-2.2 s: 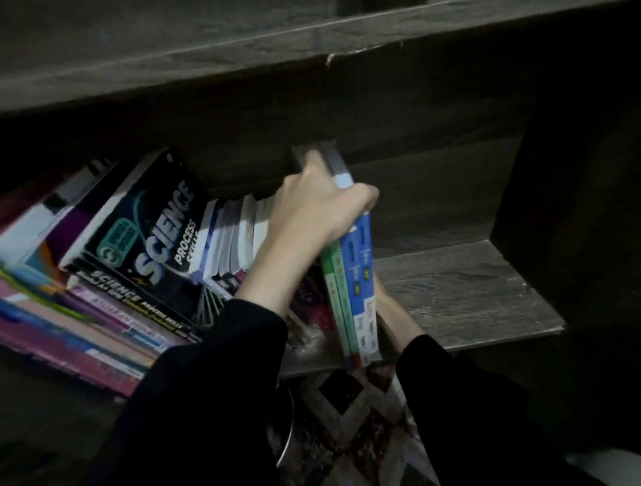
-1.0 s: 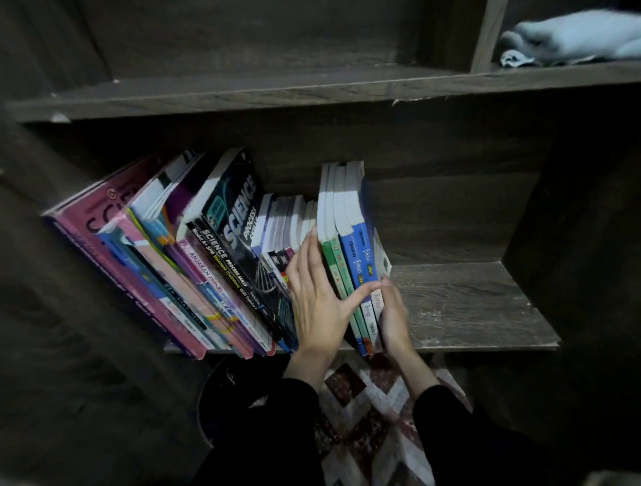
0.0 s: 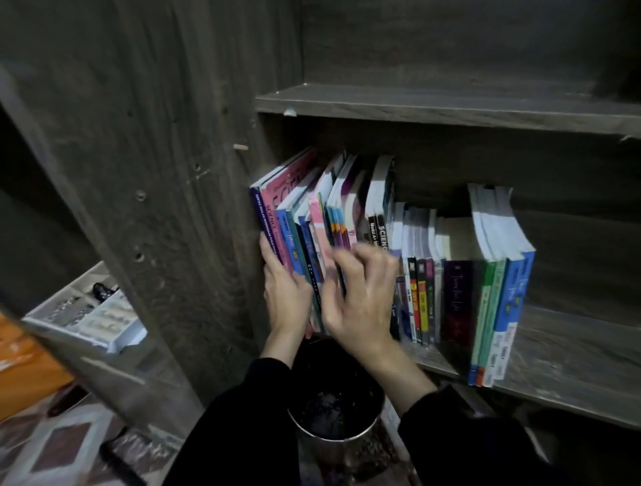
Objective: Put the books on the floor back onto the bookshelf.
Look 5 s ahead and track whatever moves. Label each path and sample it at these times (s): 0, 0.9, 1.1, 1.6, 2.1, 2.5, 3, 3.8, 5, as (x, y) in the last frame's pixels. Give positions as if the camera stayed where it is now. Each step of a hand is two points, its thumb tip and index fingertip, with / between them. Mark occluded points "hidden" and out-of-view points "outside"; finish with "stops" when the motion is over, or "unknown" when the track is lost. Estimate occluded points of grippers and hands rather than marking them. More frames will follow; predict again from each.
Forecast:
black Science Process Skills books: (379, 225) (379, 225) (379, 225) (379, 225) (379, 225) (388, 230) (375, 248) (377, 260) (355, 358)
pink and navy science textbooks: (275, 220) (273, 238) (269, 237) (234, 210) stops
left hand: (298, 269)/(261, 233) (294, 280)/(257, 239) (279, 279)/(255, 234) (305, 265)/(279, 231) (373, 236)/(364, 192) (386, 234)/(377, 198) (393, 275)/(367, 251) (377, 272)/(359, 237) (348, 299)/(304, 217)
right hand: (332, 270)/(336, 242) (276, 357)/(299, 319) (253, 340)/(264, 322) (293, 348)/(282, 343) (433, 286)/(421, 267) (429, 288)/(429, 247) (436, 281)/(435, 239) (424, 272)/(428, 233) (384, 289)/(382, 285)

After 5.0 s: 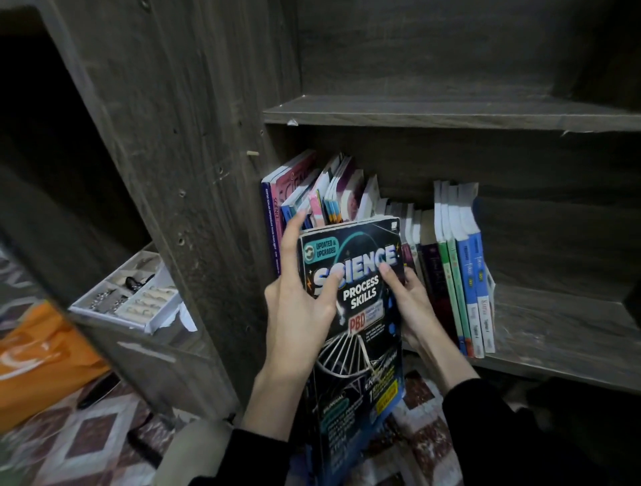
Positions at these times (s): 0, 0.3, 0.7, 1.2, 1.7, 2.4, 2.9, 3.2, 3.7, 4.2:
black Science Process Skills books: (356, 326) (312, 337) (271, 334) (240, 339) (238, 329) (243, 326) (239, 317) (245, 312) (256, 305) (296, 208)
left hand: (346, 269)/(309, 204) (307, 264)/(291, 212) (264, 266)/(246, 213) (238, 274)/(208, 229) (240, 265)/(204, 221) (246, 253)/(213, 204) (248, 228)/(213, 171) (245, 224)/(216, 174) (245, 226)/(218, 178) (290, 190)/(264, 170)
right hand: (378, 268)/(378, 267) (363, 242)/(370, 239) (298, 216)/(274, 193) (300, 216)/(275, 194) (306, 212)/(284, 197) (317, 211)/(297, 197) (320, 210)/(302, 197) stops

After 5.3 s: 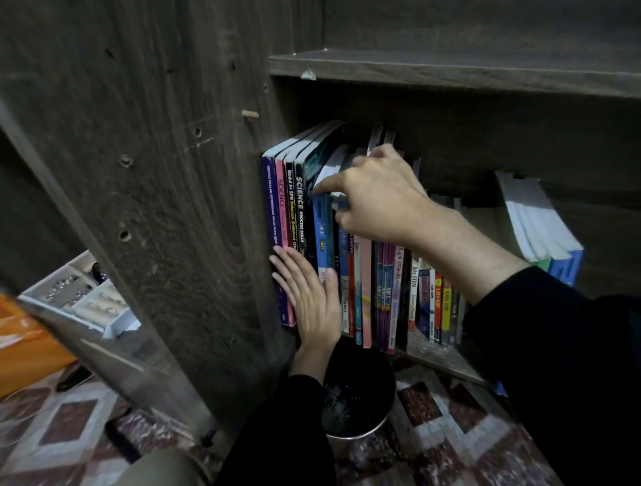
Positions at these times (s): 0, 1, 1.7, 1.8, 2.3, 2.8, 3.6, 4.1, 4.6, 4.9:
black Science Process Skills books: (301, 215) (295, 203) stops
pink and white workbooks: (366, 276) (361, 235) (359, 227) (359, 228) (359, 239) (358, 295) (244, 447) (231, 406) (229, 412) (241, 392)
left hand: (323, 264)/(282, 248) (356, 209)/(358, 150) (352, 257)/(344, 202) (364, 252)/(340, 202) (353, 270)/(322, 226) (340, 272)/(308, 234) (234, 278)/(187, 224) (218, 274)/(182, 229) (226, 269)/(187, 220) (228, 235)/(189, 176)
right hand: (331, 200)/(304, 175) (365, 235)/(371, 167) (365, 239)/(370, 166) (365, 238)/(370, 166) (365, 239)/(370, 165) (363, 239)/(366, 166) (346, 239)/(350, 172) (309, 225)/(307, 180) (311, 210)/(318, 181) (324, 211)/(325, 183)

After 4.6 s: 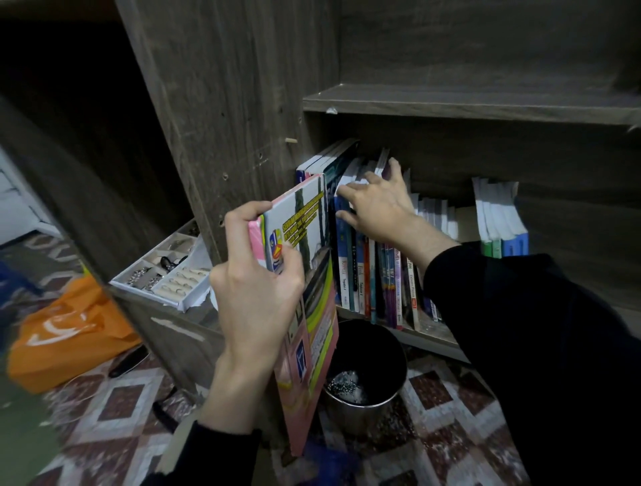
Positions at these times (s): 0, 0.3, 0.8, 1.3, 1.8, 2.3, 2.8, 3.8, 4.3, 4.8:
pink and white workbooks: (306, 306) (315, 290) (314, 272) (341, 219) (332, 214) (330, 211) stops
bunch of purple notebooks: (388, 276) (388, 276) (388, 276) (388, 276) (388, 276) (388, 276) (388, 276) (387, 244) (384, 222) (382, 219)
left hand: (287, 242)/(268, 211) (291, 220)/(272, 184) (296, 195)/(282, 157) (328, 193)/(316, 171) (347, 250)/(303, 231) (352, 250)/(319, 230) (350, 264)/(324, 240) (380, 218)/(387, 176) (382, 248)/(379, 208) (376, 225)/(370, 192)
right hand: (334, 209)/(338, 187) (344, 210)/(344, 189) (348, 213)/(347, 189) (348, 212)/(350, 194) (348, 209)/(348, 193) (349, 199)/(348, 187) (348, 200)/(340, 185) (388, 228)/(385, 193) (394, 238)/(383, 193) (397, 240)/(384, 194)

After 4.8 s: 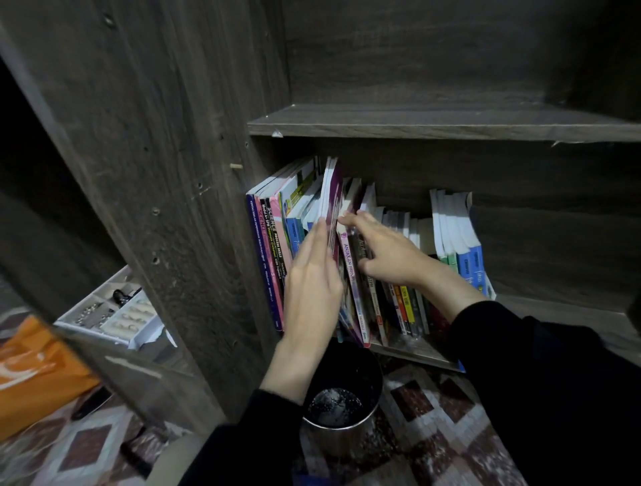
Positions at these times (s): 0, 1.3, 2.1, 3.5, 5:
bunch of purple notebooks: (333, 240) (291, 320) (255, 339) (263, 278) (296, 233)
left hand: (327, 247)/(319, 214) (252, 225)/(249, 186) (216, 235)/(217, 206) (236, 174)/(246, 147) (308, 254)/(271, 246)
right hand: (353, 259)/(337, 214) (354, 255)/(329, 217) (301, 242)/(291, 210) (338, 236)/(316, 214) (326, 229)/(306, 207)

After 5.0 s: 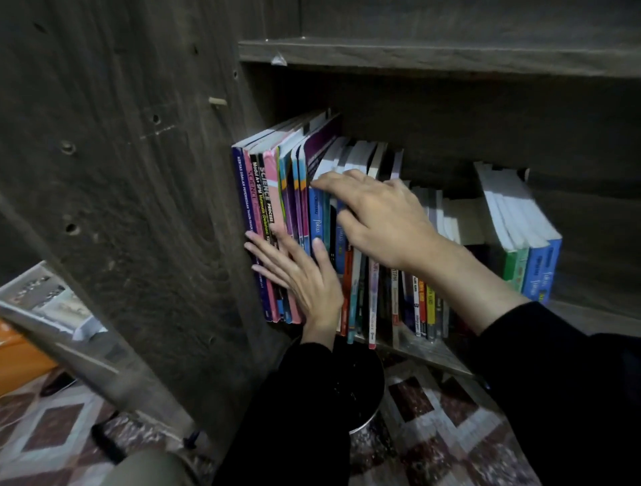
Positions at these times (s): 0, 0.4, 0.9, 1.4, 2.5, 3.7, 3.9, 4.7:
thin teal-spined book: (355, 286) (355, 286) (355, 286) (355, 286) (355, 286) (362, 412) (436, 485) (535, 240)
left hand: (310, 234)/(264, 220) (312, 260)/(270, 246) (358, 282)/(282, 244) (361, 279)/(278, 246) (362, 281)/(350, 225) (345, 346)/(361, 275) (412, 383)/(437, 335) (562, 292)/(568, 219)
right hand: (337, 202)/(313, 171) (343, 192)/(324, 148) (380, 293)/(410, 248) (363, 334)/(402, 290) (404, 238)/(371, 184) (389, 245)/(355, 190) (424, 236)/(388, 198) (517, 348)/(510, 322)

